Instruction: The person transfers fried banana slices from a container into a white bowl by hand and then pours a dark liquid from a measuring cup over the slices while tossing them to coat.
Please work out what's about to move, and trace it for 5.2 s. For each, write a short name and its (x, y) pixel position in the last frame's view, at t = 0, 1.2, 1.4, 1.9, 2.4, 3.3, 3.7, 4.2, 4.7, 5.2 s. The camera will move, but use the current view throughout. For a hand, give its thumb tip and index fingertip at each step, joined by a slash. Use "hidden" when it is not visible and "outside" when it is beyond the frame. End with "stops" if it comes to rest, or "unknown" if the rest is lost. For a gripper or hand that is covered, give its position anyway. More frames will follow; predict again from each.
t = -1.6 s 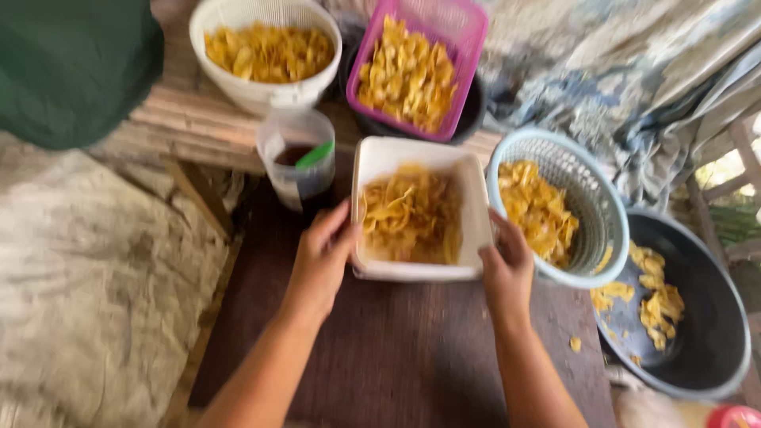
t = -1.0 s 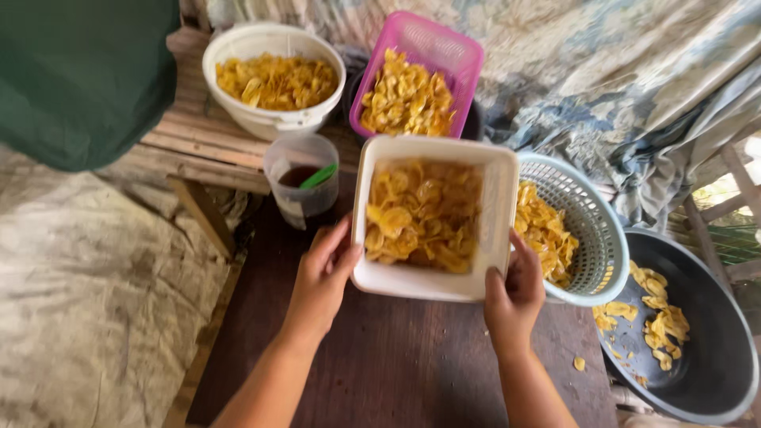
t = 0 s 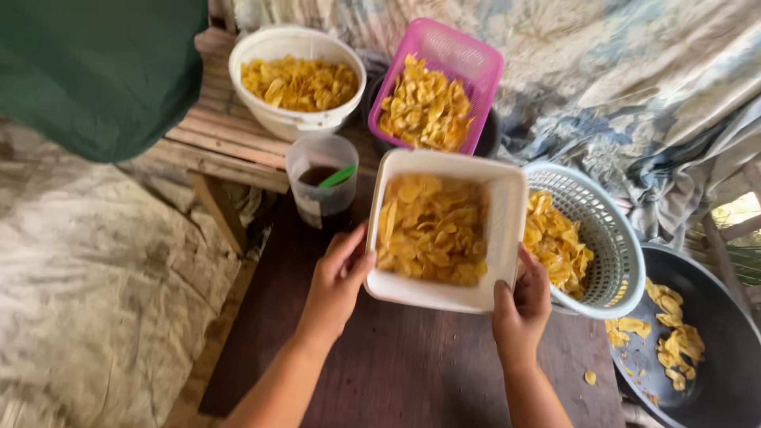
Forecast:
white square tub of banana chips: (445, 231) (432, 245) (429, 244) (430, 237) (428, 228) (438, 224) (428, 230) (434, 238) (431, 240) (430, 253)
left hand: (376, 256)/(371, 225) (369, 271)/(366, 242) (371, 260)/(371, 239) (368, 250)/(366, 231) (366, 240)/(366, 219) (367, 248)/(364, 219) (366, 252)/(363, 226) (369, 260)/(366, 234) (367, 258)/(365, 234) (367, 267)/(363, 241)
right hand: (502, 274)/(519, 239) (497, 290)/(507, 251) (497, 294)/(505, 255) (494, 283)/(501, 245) (490, 278)/(500, 240) (492, 273)/(505, 238) (492, 278)/(501, 242) (495, 285)/(505, 249) (491, 284)/(500, 247) (491, 292)/(500, 256)

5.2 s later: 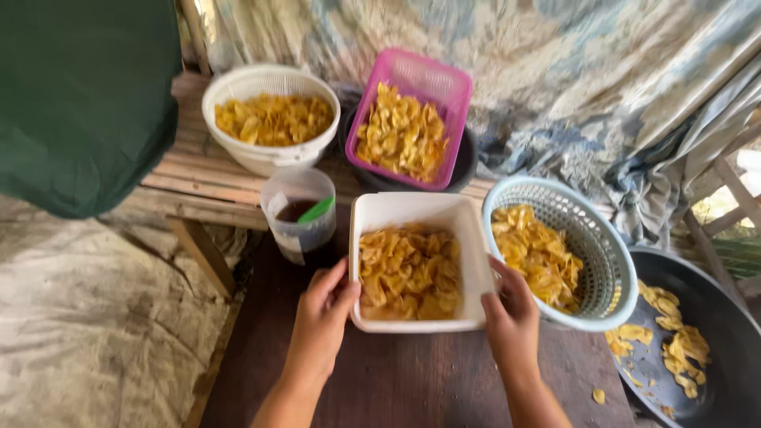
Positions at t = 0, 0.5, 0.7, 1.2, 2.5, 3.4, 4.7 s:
white square tub of banana chips: (421, 263) (421, 248) (413, 250) (415, 244) (411, 251) (422, 239) (423, 255)
left hand: (359, 283)/(353, 256) (359, 264)/(358, 244) (353, 259)/(355, 242) (356, 253)/(356, 236) (351, 260)/(352, 241) (354, 266)/(347, 238) (354, 286)/(347, 255)
right hand: (486, 296)/(492, 260) (486, 286)/(491, 250) (481, 286)/(486, 249) (484, 283)/(488, 247) (484, 296)/(488, 259) (485, 278)/(497, 240) (487, 298)/(499, 260)

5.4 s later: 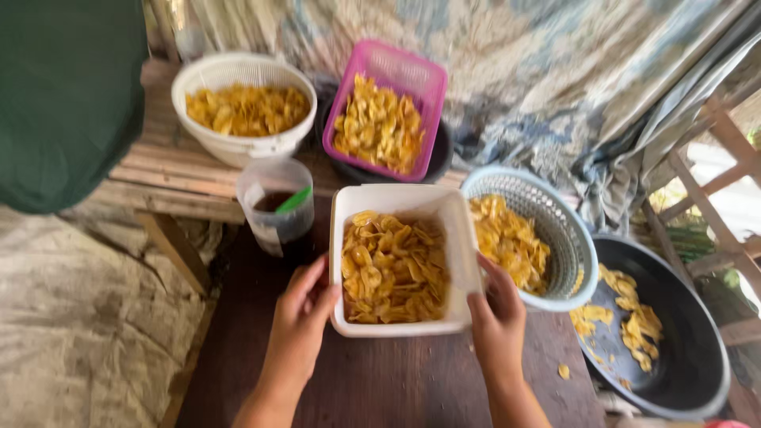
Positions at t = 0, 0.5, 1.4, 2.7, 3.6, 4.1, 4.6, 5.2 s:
white square tub of banana chips: (403, 260) (403, 253) (407, 254) (406, 245) (398, 263) (397, 256) (398, 237) (403, 244)
left hand: (340, 287)/(333, 257) (343, 274)/(337, 245) (339, 284)/(335, 253) (336, 271)/(331, 241) (340, 274)/(336, 253) (340, 270)/(339, 247) (338, 248)/(338, 229) (340, 264)/(338, 238)
right hand: (473, 297)/(480, 258) (472, 292)/(479, 255) (465, 293)/(475, 256) (466, 285)/(479, 247) (463, 302)/(468, 265) (466, 300)/(472, 264) (465, 281)/(472, 244) (470, 287)/(476, 247)

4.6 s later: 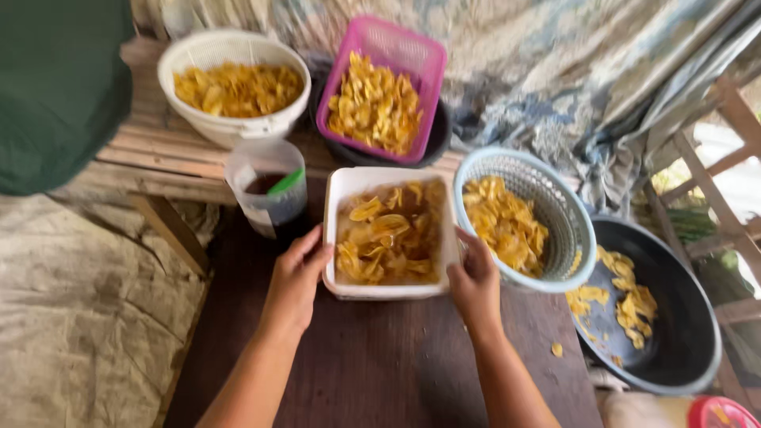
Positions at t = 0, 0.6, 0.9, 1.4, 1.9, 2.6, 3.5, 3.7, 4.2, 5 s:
white square tub of banana chips: (390, 233) (395, 240) (397, 241) (396, 248) (393, 253) (393, 236) (404, 254) (393, 259) (390, 246) (391, 242)
left hand: (330, 245)/(330, 226) (332, 261)/(330, 235) (332, 265)/(326, 237) (331, 276)/(325, 245) (332, 279)/(324, 248) (336, 248)/(334, 222) (338, 283)/(331, 251) (336, 275)/(335, 253) (330, 260)/(333, 235) (332, 258)/(331, 232)
right hand: (458, 274)/(464, 237) (463, 281)/(468, 240) (464, 277)/(474, 239) (462, 284)/(471, 247) (461, 286)/(468, 250) (460, 280)/(469, 245) (468, 290)/(479, 253) (459, 303)/(466, 264) (456, 290)/(462, 252) (458, 285)/(467, 247)

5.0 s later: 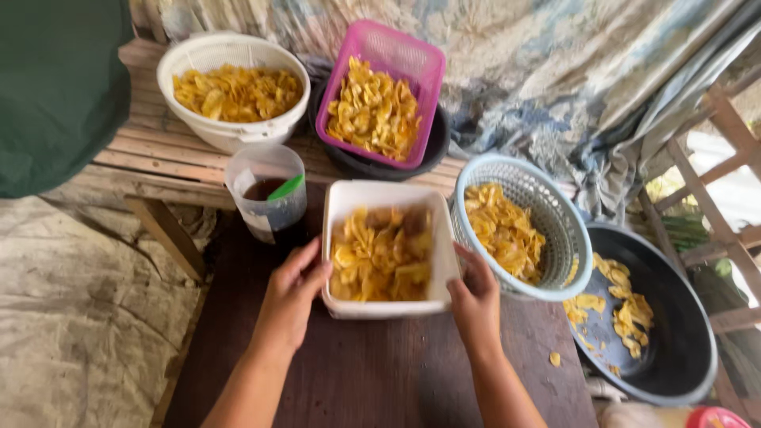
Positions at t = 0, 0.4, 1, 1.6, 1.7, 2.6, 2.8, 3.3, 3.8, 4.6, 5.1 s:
white square tub of banana chips: (389, 248) (396, 255) (387, 253) (389, 258) (393, 251) (392, 257) (386, 264) (388, 263) (390, 255) (384, 254) (384, 257)
left hand: (329, 265)/(328, 239) (326, 282)/(320, 251) (327, 278)/(323, 251) (327, 281)/(325, 252) (325, 279)/(324, 250) (328, 276)/(324, 250) (329, 277)/(325, 253) (328, 290)/(325, 260) (323, 290)/(317, 259) (324, 285)/(320, 253) (318, 288)/(314, 258)
right hand: (456, 291)/(464, 253) (458, 292)/(471, 255) (451, 293)/(455, 257) (458, 293)/(464, 256) (455, 287)/(463, 248) (459, 295)/(465, 258) (453, 298)/(459, 262) (452, 299)/(456, 263) (456, 291)/(462, 251) (448, 283)/(449, 247) (445, 289)/(450, 252)

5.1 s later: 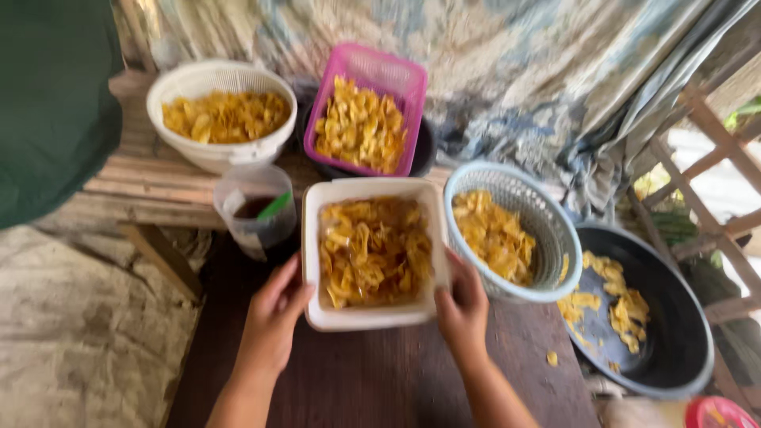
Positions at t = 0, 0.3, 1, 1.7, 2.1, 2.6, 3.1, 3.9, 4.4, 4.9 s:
left hand: (310, 287)/(304, 257) (308, 283)/(308, 258) (312, 291)/(305, 260) (312, 284)/(304, 250) (312, 268)/(310, 243) (312, 264)/(311, 239) (315, 272)/(316, 245) (312, 279)/(313, 253) (314, 262)/(314, 237) (316, 265)/(316, 241)
right hand: (437, 283)/(440, 246) (436, 294)/(437, 258) (439, 284)/(443, 247) (447, 279)/(456, 243) (443, 282)/(446, 244) (444, 282)/(447, 246) (447, 291)/(450, 254) (442, 294)/(446, 258) (444, 282)/(449, 248) (444, 283)/(448, 248)

